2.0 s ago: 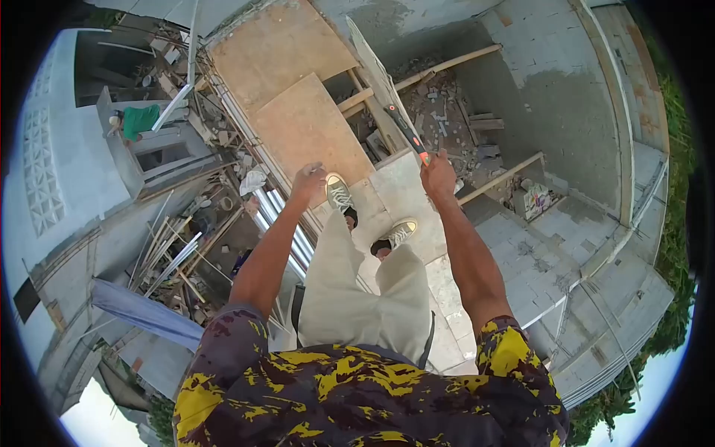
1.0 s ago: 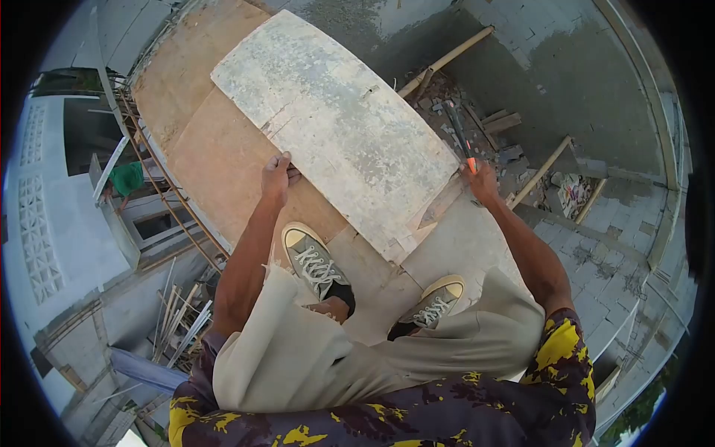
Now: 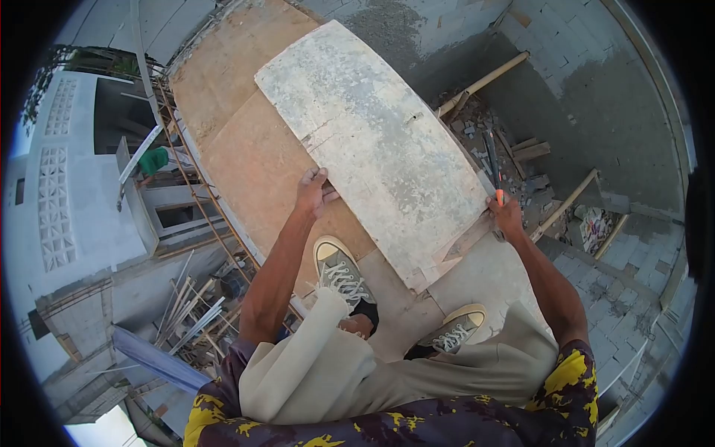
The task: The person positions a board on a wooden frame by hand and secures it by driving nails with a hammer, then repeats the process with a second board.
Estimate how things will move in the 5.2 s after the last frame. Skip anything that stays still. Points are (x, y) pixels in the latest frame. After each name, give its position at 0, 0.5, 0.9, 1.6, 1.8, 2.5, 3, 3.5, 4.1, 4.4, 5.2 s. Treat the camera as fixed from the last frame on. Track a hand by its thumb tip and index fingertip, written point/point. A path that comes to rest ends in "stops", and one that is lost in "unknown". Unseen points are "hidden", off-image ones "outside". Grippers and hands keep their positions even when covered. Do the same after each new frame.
weathered white plywood board: (374, 148) (371, 153) (405, 125) (437, 162) (427, 158) (391, 134) (393, 129) (391, 120) (391, 130) (402, 140) (404, 142)
orange and black claw hammer: (497, 184) (511, 178) (519, 160) (540, 162) (525, 160) (505, 157) (508, 153) (509, 154) (504, 151) (503, 148) (502, 157)
left hand: (325, 169)/(329, 169) (325, 173)/(329, 172) (349, 122)/(348, 115) (362, 119)/(363, 106) (352, 120)/(351, 108) (352, 136)/(351, 129) (352, 131)/(350, 124) (342, 131)/(317, 116) (359, 148)/(335, 127) unknown
right hand: (488, 199)/(492, 203) (495, 188)/(497, 194) (507, 166)/(513, 179) (526, 165)/(531, 179) (510, 166)/(515, 173) (493, 164)/(499, 171) (495, 162)/(501, 169) (497, 165)/(504, 172) (493, 160)/(501, 166) (489, 155)/(499, 161) (493, 162)/(504, 160)

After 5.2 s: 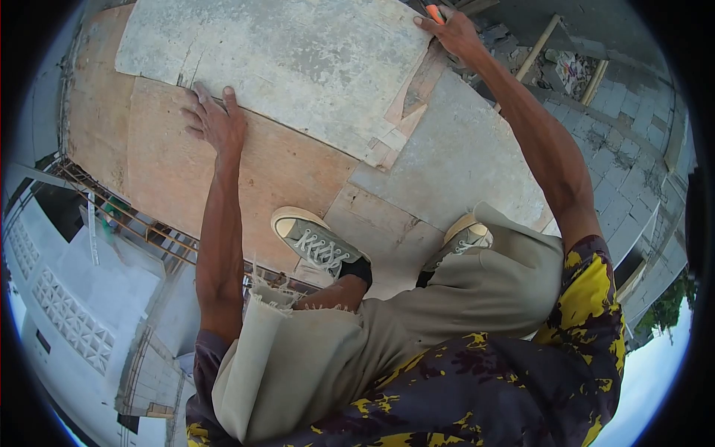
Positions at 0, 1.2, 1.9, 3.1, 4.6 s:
weathered white plywood board: (290, 50) (262, 8) (256, 22) (254, 37) (275, 64)
orange and black claw hammer: (433, 12) hidden outside outside hidden
right hand: (422, 22)/(439, 15) outside outside outside/(404, 5) outside

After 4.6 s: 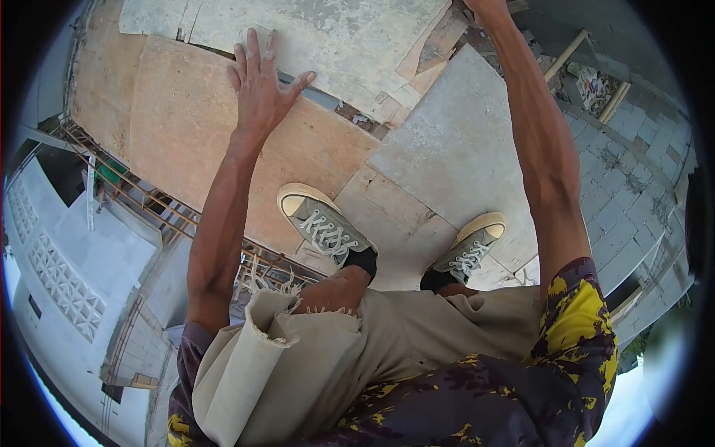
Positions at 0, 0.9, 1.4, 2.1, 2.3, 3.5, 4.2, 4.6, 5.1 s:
weathered white plywood board: (307, 28) (332, 25) (315, 13) outside outside outside outside outside (569, 179)
orange and black claw hammer: hidden outside outside outside outside outside hidden (653, 78) (631, 267)
left hand: (312, 75)/(274, 35) (277, 176)/(264, 155) (257, 243)/(245, 231) (272, 244)/(256, 233) (273, 245)/(257, 232) (272, 245)/(255, 232) (260, 97)/(271, 86) (286, 33)/(316, 17) (514, 182)/(512, 182)

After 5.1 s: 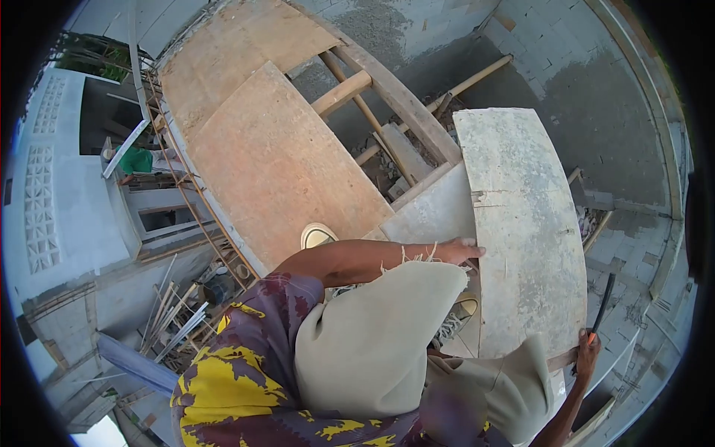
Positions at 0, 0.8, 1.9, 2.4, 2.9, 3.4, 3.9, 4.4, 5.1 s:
weathered white plywood board: (525, 235) (531, 317) (526, 324) (534, 317) stops
orange and black claw hammer: (595, 326) (521, 399) hidden (544, 367) (537, 302) (522, 287) (509, 287) (510, 287) (480, 208)
left hand: (487, 249)/(485, 256) (374, 170)/(376, 158) (381, 219)/(385, 191) (388, 221)/(388, 197) (384, 224)/(379, 200) (386, 226)/(381, 203) (386, 222)/(384, 195) (390, 199)/(373, 196) (383, 186)/(368, 186)
right hand: (583, 332)/(583, 340) (511, 407)/(510, 409) (521, 389)/(516, 391) (547, 351)/(539, 354) (528, 295)/(520, 298) (512, 281)/(504, 287) (502, 285)/(499, 296) (521, 283)/(520, 272) (486, 223)/(481, 217)

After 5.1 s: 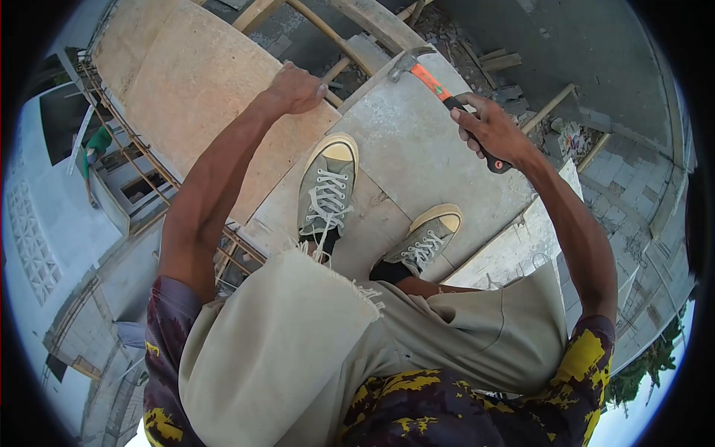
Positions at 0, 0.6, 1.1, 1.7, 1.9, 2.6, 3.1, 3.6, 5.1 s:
orange and black claw hammer: (447, 98) (420, 76) (405, 99) (409, 97) (400, 117) (456, 117) (462, 144) (462, 145) (455, 143)
left hand: (324, 88)/(308, 92) (323, 88)/(304, 95) (324, 88)/(304, 94) (324, 86)/(305, 92) (322, 90)/(303, 95) (347, 108)/(336, 99) (341, 112)/(330, 108) (342, 109)/(331, 108) (341, 100)/(334, 97)
right hand: (457, 116)/(451, 110) (419, 82)/(417, 94) (414, 104)/(407, 111) (414, 101)/(405, 96) (404, 120)/(394, 115) (459, 124)/(455, 108) (464, 156)/(460, 139) (465, 162)/(460, 146) (456, 159)/(463, 156)

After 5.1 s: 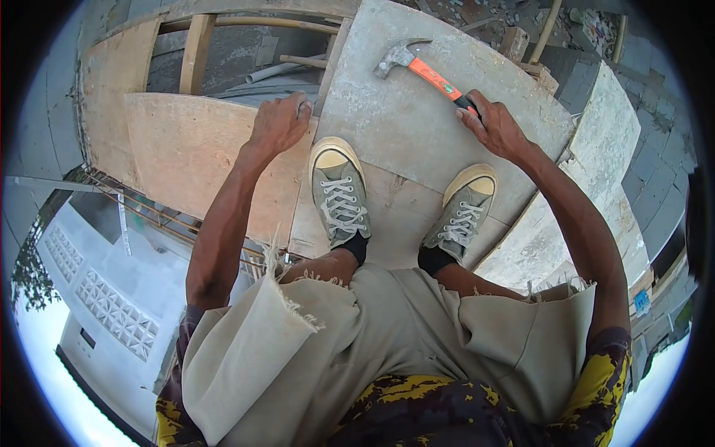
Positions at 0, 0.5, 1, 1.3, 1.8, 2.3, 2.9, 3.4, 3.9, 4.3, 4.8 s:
weathered white plywood board: (564, 207) (564, 207) (564, 207) (564, 207) (564, 207) (564, 207) (564, 207) (564, 207) (564, 207) (564, 207) (595, 210)
orange and black claw hammer: (452, 94) (456, 96) (447, 94) (449, 93) (449, 94) (448, 93) (451, 94) (455, 93) (577, 249) (536, 298) (528, 294)
left hand: (307, 106)/(301, 105) (307, 104)/(300, 105) (310, 119)/(300, 111) (310, 122)/(301, 109) (316, 115)/(304, 96) (323, 103)/(302, 102) (301, 100)/(290, 98) (298, 108)/(287, 110) (301, 104)/(289, 110) stops
right hand: (460, 114)/(470, 105) (460, 114)/(467, 102) (459, 107)/(469, 107) (459, 107)/(468, 107) (457, 107)/(467, 105) (457, 108)/(467, 109) (455, 110)/(467, 107) (464, 107)/(476, 101) (567, 245)/(560, 249) (535, 292)/(528, 294) (575, 245)/(569, 247)

